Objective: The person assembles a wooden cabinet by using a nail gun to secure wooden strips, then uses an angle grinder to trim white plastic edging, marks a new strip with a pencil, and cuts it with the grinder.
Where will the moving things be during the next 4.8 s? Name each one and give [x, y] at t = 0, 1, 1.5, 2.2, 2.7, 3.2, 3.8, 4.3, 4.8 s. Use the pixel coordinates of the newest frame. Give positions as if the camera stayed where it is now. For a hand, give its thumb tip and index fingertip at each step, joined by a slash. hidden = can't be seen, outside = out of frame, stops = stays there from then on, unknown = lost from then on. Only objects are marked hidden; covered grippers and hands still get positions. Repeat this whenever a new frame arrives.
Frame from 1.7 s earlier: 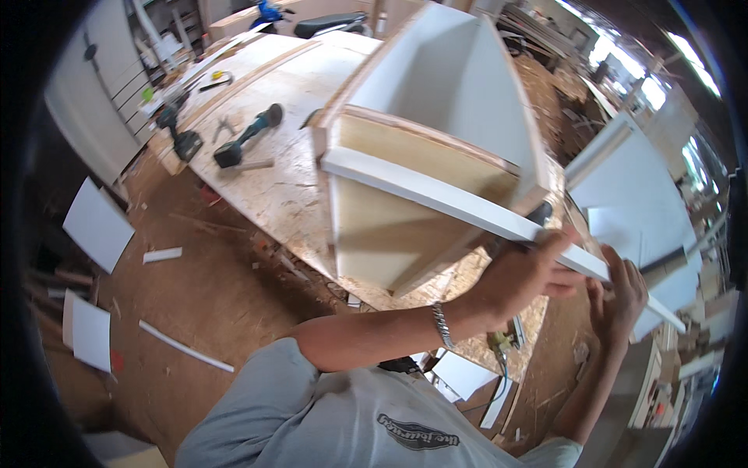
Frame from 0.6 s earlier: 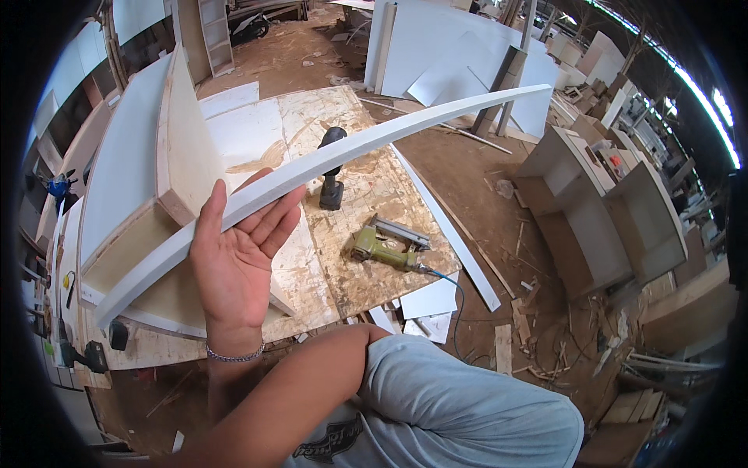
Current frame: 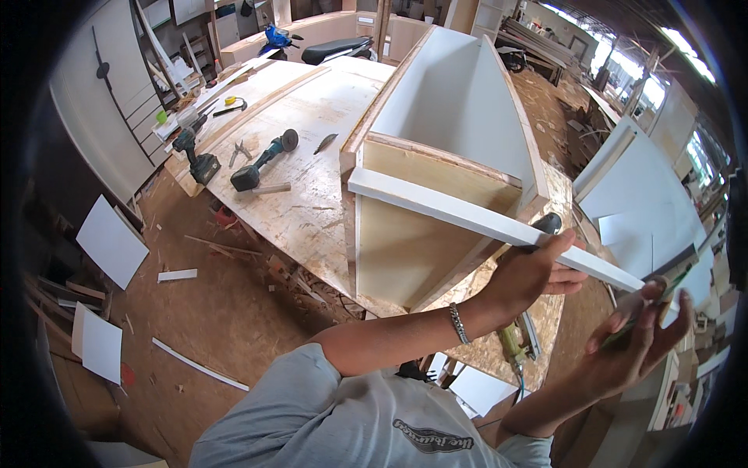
long white strip: [520, 233] [522, 229] [521, 233] [520, 235] [521, 237] [445, 292] [138, 217] [198, 199] [214, 209]
green and white pencil: [654, 304] [608, 248] [583, 226] [580, 226] [581, 224] [572, 353] [161, 258] [238, 249] [264, 232]
left hand: [566, 228]/[580, 251] [557, 225]/[573, 251] [560, 239]/[567, 255] [561, 239]/[573, 250] [560, 236]/[573, 251] [493, 307]/[515, 306] [116, 215]/[130, 202] [189, 188]/[194, 175] [218, 203]/[221, 192]
right hand: [658, 306]/[678, 280] [578, 238]/[577, 222] [557, 221]/[551, 212] [550, 222]/[546, 215] [551, 218]/[547, 212] [547, 341]/[555, 322] [148, 258]/[148, 239] [230, 247]/[234, 236] [258, 235]/[262, 228]

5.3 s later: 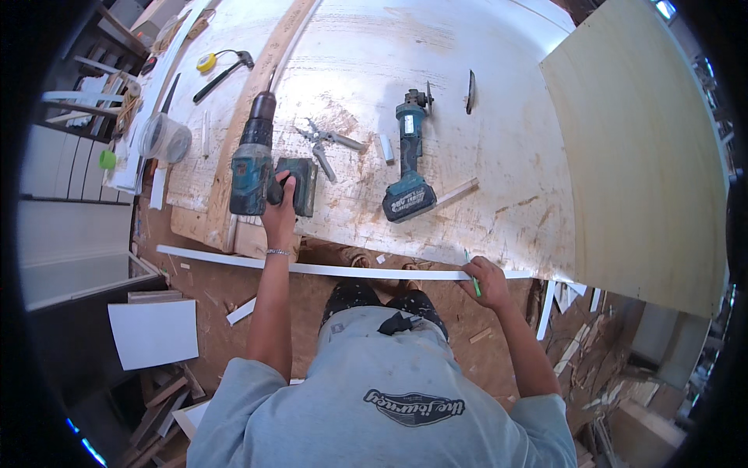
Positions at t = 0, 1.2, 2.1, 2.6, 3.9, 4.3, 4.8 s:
long white strip: [345, 271] [369, 219] [366, 216] [364, 211] [373, 214] stops
green and white pencil: [473, 277] [513, 306] [458, 257] [462, 262] [463, 256] [477, 245] [470, 204]
teal cordless drill: [269, 181] [299, 104] stops
small white block: [386, 147] [373, 152] [457, 228] stops
left hand: [293, 178]/[289, 173] [368, 156]/[368, 146] [464, 234]/[458, 216] [457, 239]/[460, 216] [450, 242]/[457, 234] stops
right hand: [461, 283]/[464, 271] [513, 292]/[512, 288] [452, 244]/[443, 246] [461, 259]/[468, 254] [461, 260]/[467, 252] [473, 246]/[475, 240] [451, 214]/[456, 225]

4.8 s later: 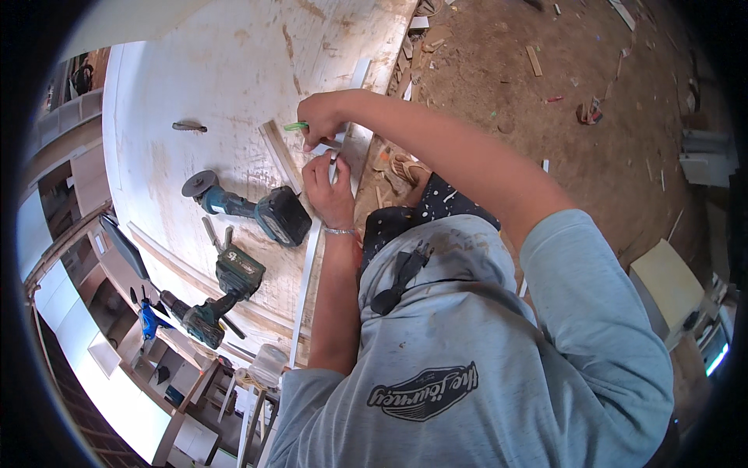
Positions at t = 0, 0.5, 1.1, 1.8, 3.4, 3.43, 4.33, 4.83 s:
right hand: [308, 151]/[325, 140] [308, 152]/[321, 141] [310, 152]/[322, 141] [310, 152]/[322, 141] [308, 142]/[297, 137] [308, 142]/[296, 138] [309, 138]/[304, 136] [309, 140]/[303, 137]

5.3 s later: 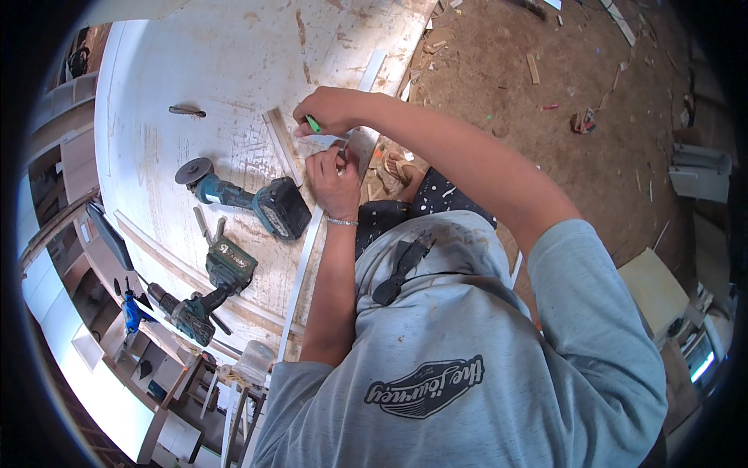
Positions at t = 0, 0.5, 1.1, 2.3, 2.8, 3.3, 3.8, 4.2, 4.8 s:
long white strip: [316, 218] [319, 219] [320, 217] [282, 287] [282, 287] [282, 287] [323, 218] [325, 225] [320, 233]
green and white pencil: [312, 123] [376, 116] [371, 129] [211, 422] hidden hidden hidden hidden hidden
teal angle grinder: [242, 199] [242, 199] [242, 199] [242, 199] [237, 195] [474, 168] [481, 156] [470, 128] [454, 119]
left hand: [348, 152]/[338, 149] [346, 158]/[341, 143] [347, 155]/[343, 143] [214, 422]/[215, 418] unknown
right hand: [296, 133]/[308, 123] [357, 124]/[354, 123] [357, 137]/[358, 134] [226, 216]/[233, 192] [231, 211]/[227, 184] [456, 171]/[452, 143] [458, 180]/[477, 130] [463, 154]/[464, 109] [453, 145]/[451, 111]

